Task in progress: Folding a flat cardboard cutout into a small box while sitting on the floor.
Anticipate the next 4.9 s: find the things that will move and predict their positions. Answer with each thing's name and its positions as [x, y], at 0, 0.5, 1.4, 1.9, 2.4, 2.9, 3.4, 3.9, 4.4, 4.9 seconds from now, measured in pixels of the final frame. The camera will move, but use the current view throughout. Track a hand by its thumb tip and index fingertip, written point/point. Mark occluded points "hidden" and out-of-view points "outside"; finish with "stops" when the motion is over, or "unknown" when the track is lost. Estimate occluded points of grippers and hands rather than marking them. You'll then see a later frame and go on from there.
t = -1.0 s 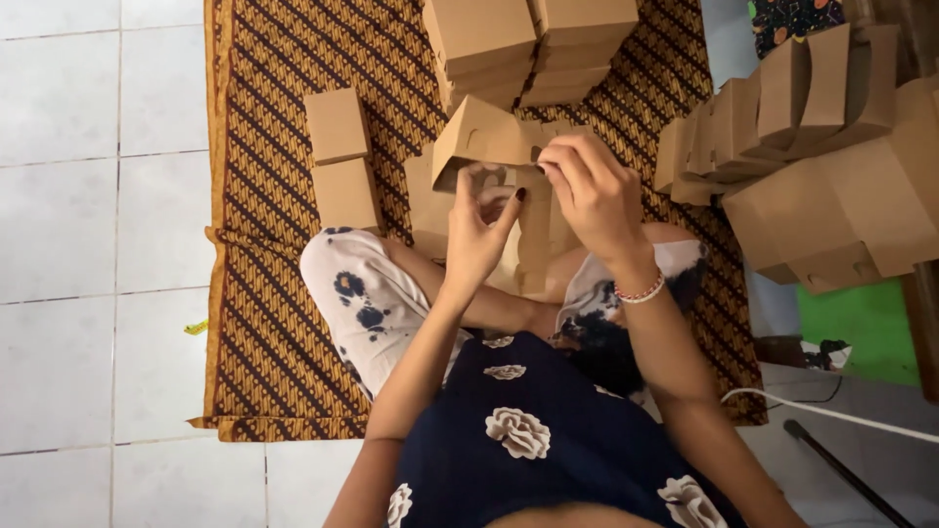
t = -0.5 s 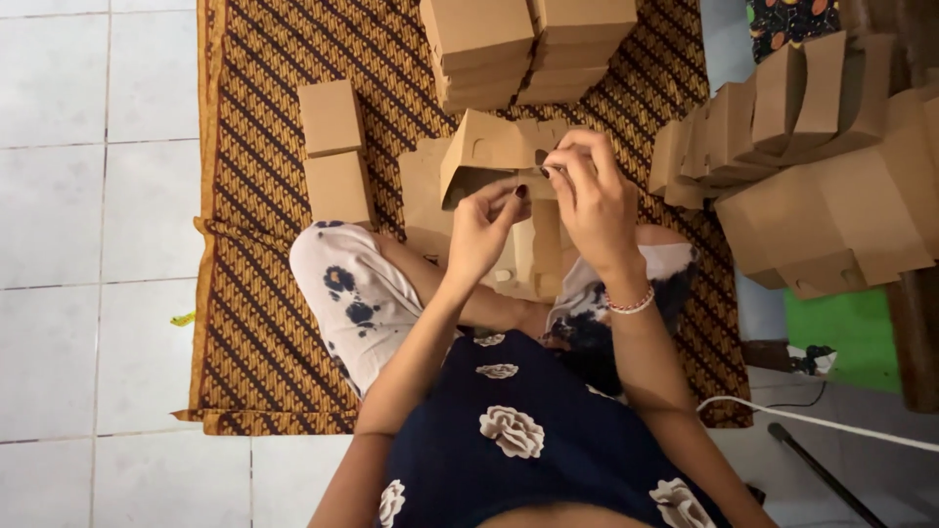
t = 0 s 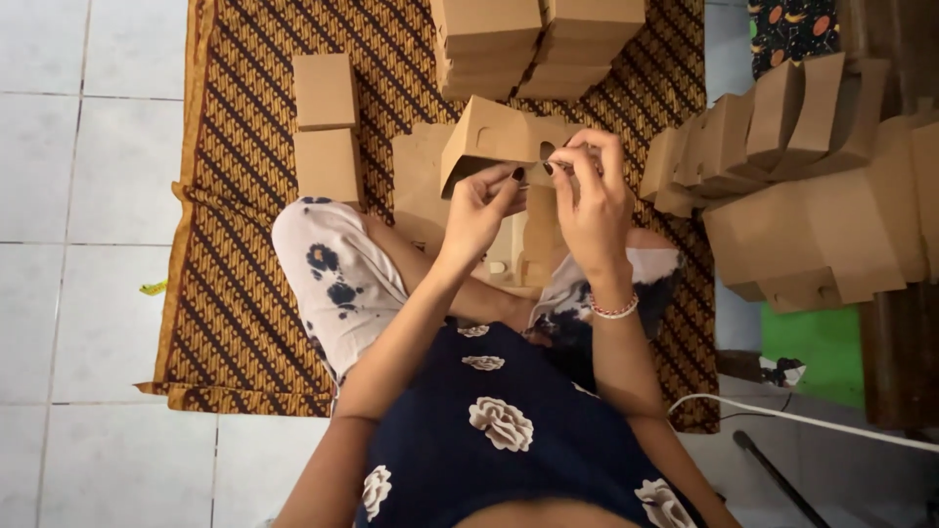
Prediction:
partly folded brown cardboard box: [509, 161] [513, 161] [514, 165] [505, 164] [506, 158] [495, 144] [541, 188] [560, 187] [539, 199] [539, 210]
left hand: [521, 178]/[527, 168] [518, 175]/[528, 165] [510, 178]/[524, 176] [504, 176]/[517, 170] [499, 163]/[514, 162] [500, 139]/[501, 151] [530, 174]/[516, 150] [442, 193]/[422, 138] [485, 224]/[468, 158] [458, 220]/[468, 185]
right hand: [551, 159]/[554, 164] [553, 158]/[554, 162] [547, 165]/[547, 159] [546, 159]/[546, 157] [552, 164]/[539, 157] [509, 221]/[534, 162] [631, 174]/[637, 136] [664, 129]/[670, 80] [581, 129]/[581, 68] [560, 138]/[538, 128]

